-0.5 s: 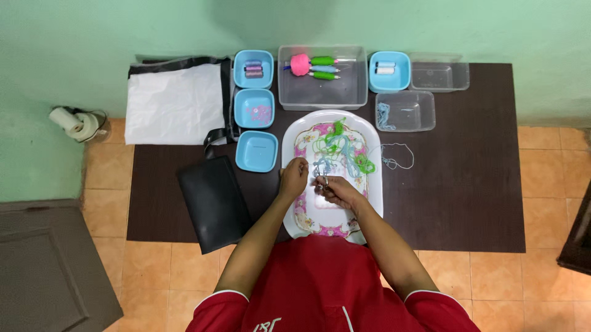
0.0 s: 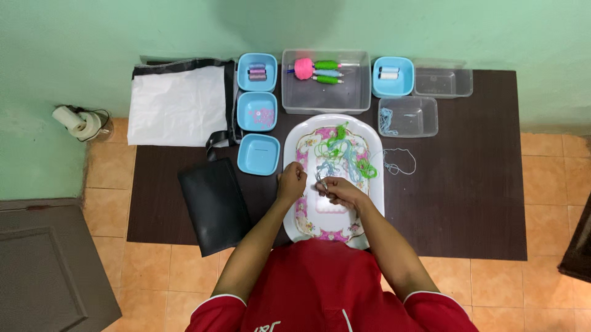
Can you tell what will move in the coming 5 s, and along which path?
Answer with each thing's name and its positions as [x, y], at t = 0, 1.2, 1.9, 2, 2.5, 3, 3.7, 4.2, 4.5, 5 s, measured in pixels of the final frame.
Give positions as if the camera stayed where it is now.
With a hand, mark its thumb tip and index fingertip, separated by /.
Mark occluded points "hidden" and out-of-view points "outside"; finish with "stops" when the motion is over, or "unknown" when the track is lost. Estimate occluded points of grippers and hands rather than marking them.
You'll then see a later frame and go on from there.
small metal scissors: [322, 184] [393, 141] [380, 142] [376, 148] [346, 174] [343, 168] [336, 193] [344, 189] stops
light blue yarn bundle: [350, 161] [350, 161] [348, 158] [347, 157] [350, 155] [348, 152] [351, 158] [334, 151] [284, 100] [370, 137]
thin pale blue yarn strand: [399, 162] [386, 150] [391, 157] [391, 158] [396, 164] stops
left hand: [303, 172]/[301, 170] [306, 154]/[307, 148] [335, 151]/[337, 151] [331, 149]/[332, 145] [337, 147]/[339, 139] [336, 152]/[335, 148] [323, 133]/[321, 129] [326, 135]/[325, 131] [286, 109]/[283, 106] [349, 132]/[349, 125]
right hand: [318, 186]/[318, 189] [381, 139]/[393, 132] [369, 140]/[379, 133] [367, 146]/[376, 138] [344, 177]/[334, 178] [334, 167]/[332, 166] [342, 200]/[344, 202] [340, 159]/[348, 148] [347, 186]/[346, 182] [352, 144]/[354, 134]

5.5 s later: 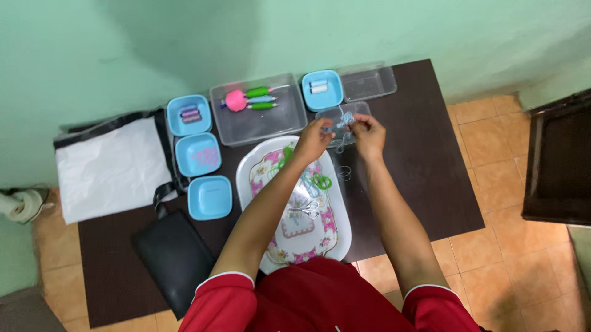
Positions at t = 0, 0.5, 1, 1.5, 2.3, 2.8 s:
light blue yarn bundle: [345, 123] [359, 121] stops
left hand: [335, 134]/[332, 122] [325, 121]/[329, 112] [288, 167]/[288, 164] [274, 189]/[278, 190] [283, 182]/[281, 180] [274, 181]/[271, 186]
right hand: [352, 121]/[351, 117] [367, 117]/[368, 106] [310, 172]/[306, 166] [309, 179]/[305, 174] [300, 183]/[294, 177] [308, 183]/[302, 179]

